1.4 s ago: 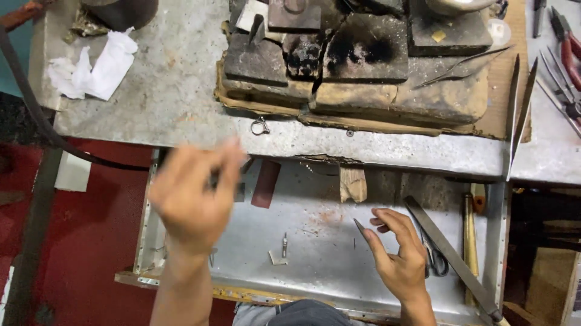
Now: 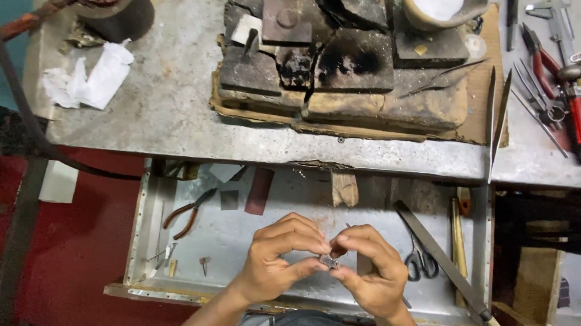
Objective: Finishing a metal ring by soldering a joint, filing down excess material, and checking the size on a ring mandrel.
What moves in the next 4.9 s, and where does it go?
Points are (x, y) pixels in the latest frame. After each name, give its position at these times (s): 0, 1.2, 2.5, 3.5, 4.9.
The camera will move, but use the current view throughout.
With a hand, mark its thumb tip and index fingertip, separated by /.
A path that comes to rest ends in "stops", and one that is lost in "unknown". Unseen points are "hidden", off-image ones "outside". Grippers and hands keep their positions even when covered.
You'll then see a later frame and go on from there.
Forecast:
silver metal ring: (328, 262) (335, 260) (269, 147) stops
left hand: (323, 268)/(327, 251) (329, 266)/(330, 250) (386, 270)/(403, 243) (380, 249)/(383, 244) (380, 250)/(385, 244)
right hand: (333, 272)/(340, 239) (337, 273)/(344, 254) (422, 224)/(417, 198) (447, 180)/(497, 183) (447, 179)/(498, 184)

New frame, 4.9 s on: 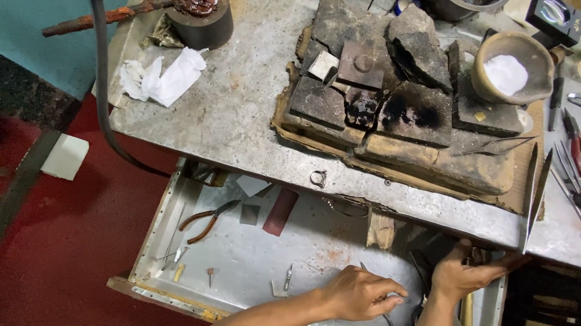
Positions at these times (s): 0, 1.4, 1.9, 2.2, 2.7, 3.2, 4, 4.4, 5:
right hand: (471, 240)/(524, 256) (472, 239)/(524, 255) (472, 239)/(524, 256) (469, 242)/(512, 261) (468, 243)/(522, 259) (471, 243)/(524, 258) (464, 244)/(514, 258) stops

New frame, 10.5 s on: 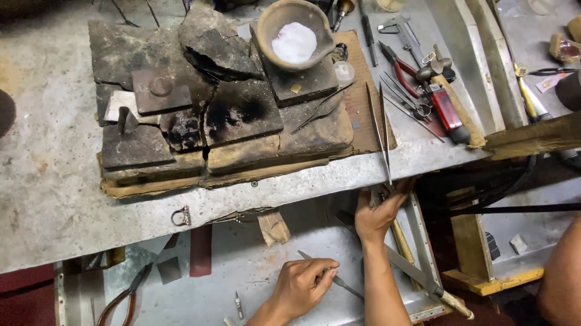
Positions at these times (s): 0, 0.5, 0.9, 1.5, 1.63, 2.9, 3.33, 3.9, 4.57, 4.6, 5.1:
silver metal ring: (181, 216) (181, 216) (181, 216) (181, 216) (181, 216) (181, 216) (181, 216) (221, 254) (270, 299) (272, 299) (274, 308)
left hand: (335, 270)/(336, 264) (335, 271)/(336, 264) (335, 270)/(336, 265) (333, 272)/(334, 267) (332, 272)/(333, 267) (307, 246)/(318, 255) (273, 317)/(287, 276) (248, 273)/(237, 256) (278, 305)/(264, 286) (278, 307)/(263, 284) (276, 314)/(269, 298)
right hand: (368, 192)/(405, 186) (387, 195)/(393, 203) (362, 183)/(382, 193) (365, 181)/(382, 181) (362, 181)/(385, 182) (336, 268)/(329, 257) (308, 275)/(305, 252) (297, 261)/(294, 257) (284, 297)/(279, 287) (285, 297)/(281, 287) (286, 312)/(285, 296)

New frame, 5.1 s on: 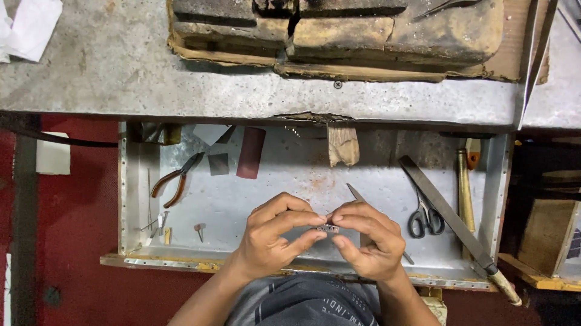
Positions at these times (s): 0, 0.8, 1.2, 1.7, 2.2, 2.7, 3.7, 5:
silver metal ring: (327, 227) (336, 248) (337, 251) (336, 249) (336, 248) (338, 245) (342, 247) (297, 223)
left hand: (324, 234)/(322, 217) (324, 244)/(329, 234) (334, 269)/(332, 236) (333, 266)/(334, 232) (327, 255)/(328, 227) (332, 252)/(326, 245) (335, 253)/(332, 235) (292, 224)/(297, 223)
right hand: (333, 236)/(335, 220) (346, 245)/(341, 238) (349, 249)/(345, 236) (348, 252)/(343, 241) (341, 258)/(342, 242) (341, 256)/(347, 248) (342, 265)/(352, 245) (458, 223)/(475, 215)

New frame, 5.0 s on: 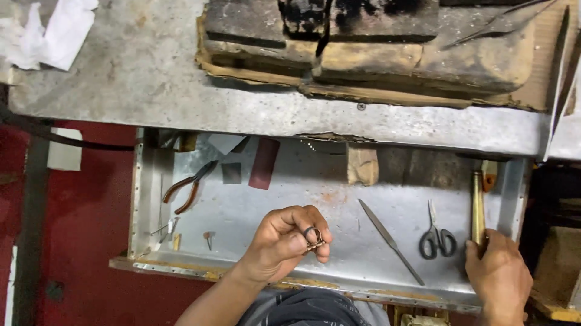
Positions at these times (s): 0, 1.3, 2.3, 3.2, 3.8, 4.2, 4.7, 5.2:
silver metal ring: (313, 239) (323, 242) (316, 218) (311, 224) (331, 223) (327, 222) (312, 198) (330, 225)
brass ring mandrel: (478, 222) (348, 257) (357, 269) (334, 279) (359, 278) (349, 275) (391, 278) (359, 280)
left hand: (308, 239)/(313, 238) (321, 249)/(327, 230) (312, 230)/(325, 213) (304, 218)/(322, 230) (320, 229)/(342, 235) (319, 228)/(337, 227) (304, 203)/(312, 200) (322, 231)/(339, 201)
right hand: (471, 244)/(488, 236) (355, 288)/(354, 251) outside/(407, 317) outside outside outside outside outside/(406, 325)

